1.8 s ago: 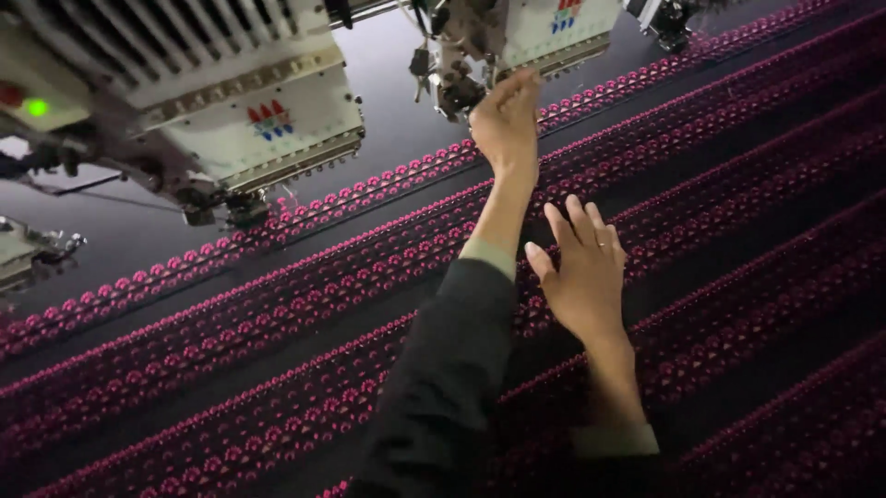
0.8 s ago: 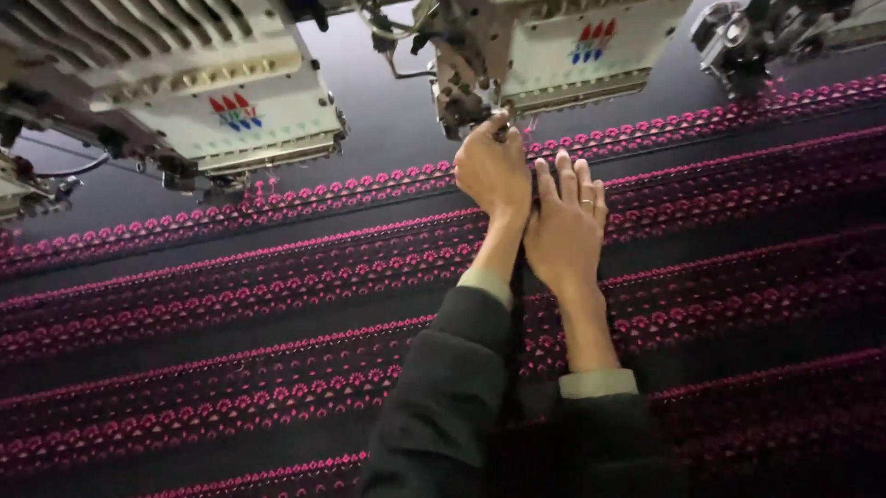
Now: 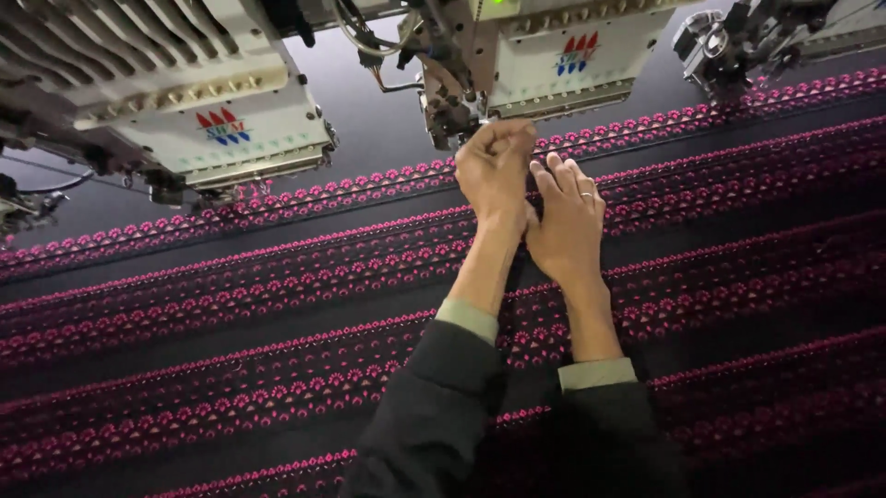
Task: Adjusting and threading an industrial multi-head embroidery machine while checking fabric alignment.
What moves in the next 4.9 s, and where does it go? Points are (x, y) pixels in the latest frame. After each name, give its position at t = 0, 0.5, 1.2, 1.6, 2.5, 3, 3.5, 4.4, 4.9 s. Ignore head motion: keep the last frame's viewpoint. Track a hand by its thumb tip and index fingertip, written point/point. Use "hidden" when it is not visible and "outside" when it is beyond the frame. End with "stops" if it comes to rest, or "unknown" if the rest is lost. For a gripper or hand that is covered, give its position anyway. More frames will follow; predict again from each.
left hand: (530, 130)/(526, 124) (406, 217)/(433, 225) (392, 163)/(392, 140) (389, 161)/(390, 156) (318, 174)/(344, 159) (265, 229)/(268, 220) (301, 176)/(303, 167) (247, 221)/(267, 215) (264, 240)/(281, 233)
right hand: (530, 212)/(534, 166) (542, 194)/(545, 200) (424, 218)/(419, 184) (416, 209)/(414, 181) (413, 205)/(413, 185) (327, 254)/(334, 231) (327, 227)/(324, 206) (321, 229)/(312, 207) (306, 257)/(287, 230)

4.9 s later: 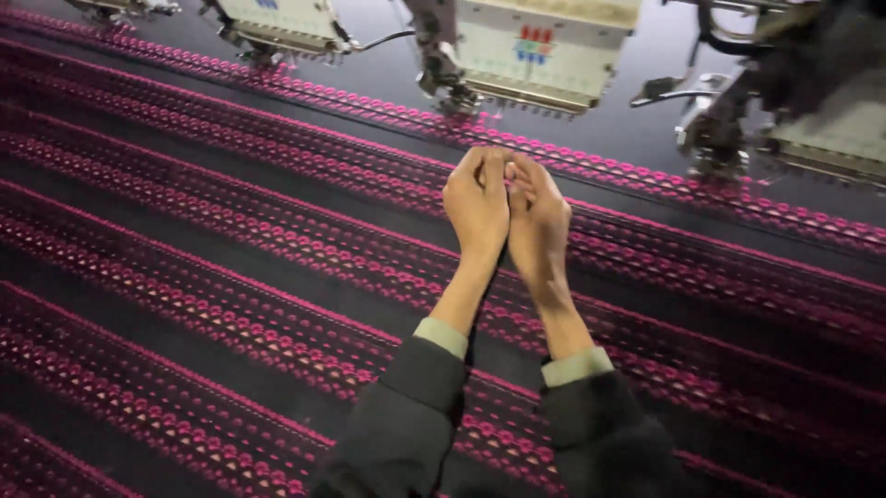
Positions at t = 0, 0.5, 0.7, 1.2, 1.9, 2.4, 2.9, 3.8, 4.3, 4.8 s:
left hand: (495, 155)/(511, 156) (477, 127)/(475, 106) (470, 131)/(464, 125) (467, 126)/(472, 125) (486, 131)/(496, 129) (484, 226)/(505, 216) outside unknown
right hand: (516, 190)/(514, 156) (497, 161)/(488, 141) (495, 164)/(487, 141) (497, 166)/(494, 155) (495, 169)/(494, 160) (578, 204)/(580, 190) outside unknown

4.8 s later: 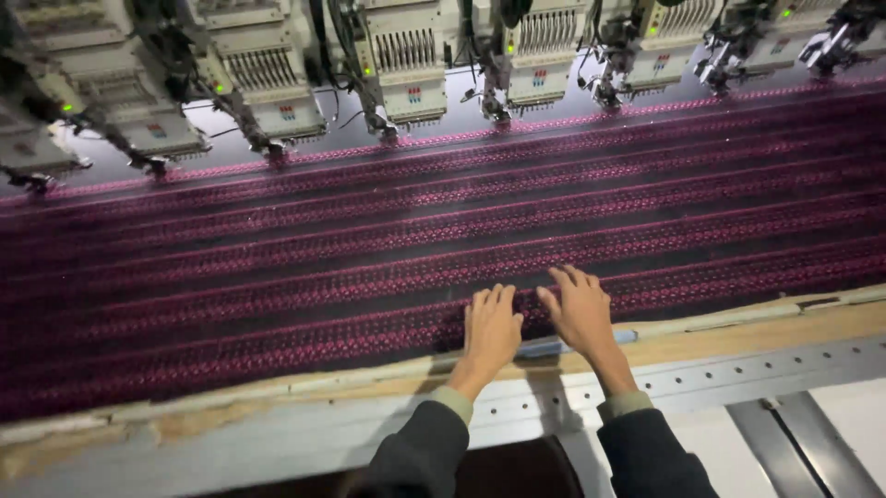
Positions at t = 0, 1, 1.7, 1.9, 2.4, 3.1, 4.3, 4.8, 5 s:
left hand: (522, 314)/(513, 285) (537, 91)/(535, 84) (546, 110)/(549, 111) (538, 99)/(540, 101) (532, 95)/(533, 90) (552, 72)/(551, 72) (490, 99)/(487, 93) stops
right hand: (540, 288)/(551, 270) (547, 93)/(544, 94) (545, 92)/(540, 92) (559, 96)/(552, 92) (556, 99)/(548, 96) (559, 96)/(551, 92) (516, 89)/(508, 88) (512, 91)/(506, 93) (507, 94)/(503, 96)

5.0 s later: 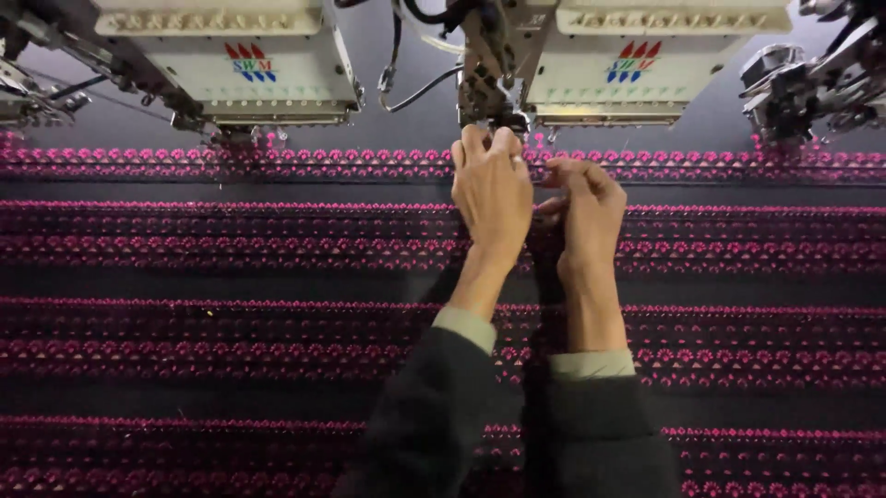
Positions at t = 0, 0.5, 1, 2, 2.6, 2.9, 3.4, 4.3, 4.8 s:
thin embroidery thread: (536, 166) (537, 175) (540, 146) (543, 145) (555, 144) (548, 153) (538, 183) hidden hidden
left hand: (513, 159)/(515, 154) (518, 225)/(521, 224) (527, 120)/(527, 106) (525, 133)/(524, 132) (542, 129)/(540, 119) (527, 160)/(531, 157) (526, 188)/(539, 179) (566, 282)/(590, 315) (566, 241)/(589, 284)
right hand: (563, 166)/(550, 163) (553, 169)/(547, 160) (557, 156)/(551, 158) (560, 165)/(555, 156) (566, 165)/(562, 156) (557, 163)/(552, 151) (564, 191)/(547, 188) unknown

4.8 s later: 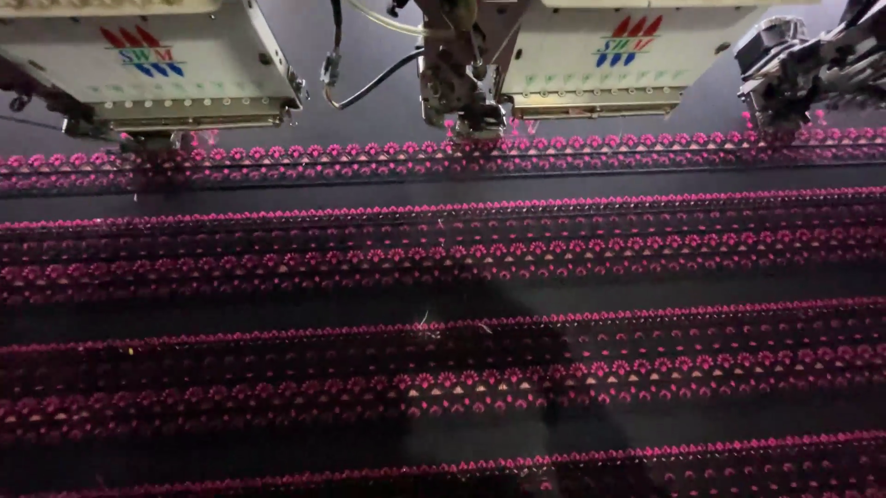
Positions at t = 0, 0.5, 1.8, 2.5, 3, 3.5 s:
left hand: (534, 261)/(564, 308) (487, 217)/(538, 285) (488, 143)/(488, 138) (468, 138)/(485, 139) stops

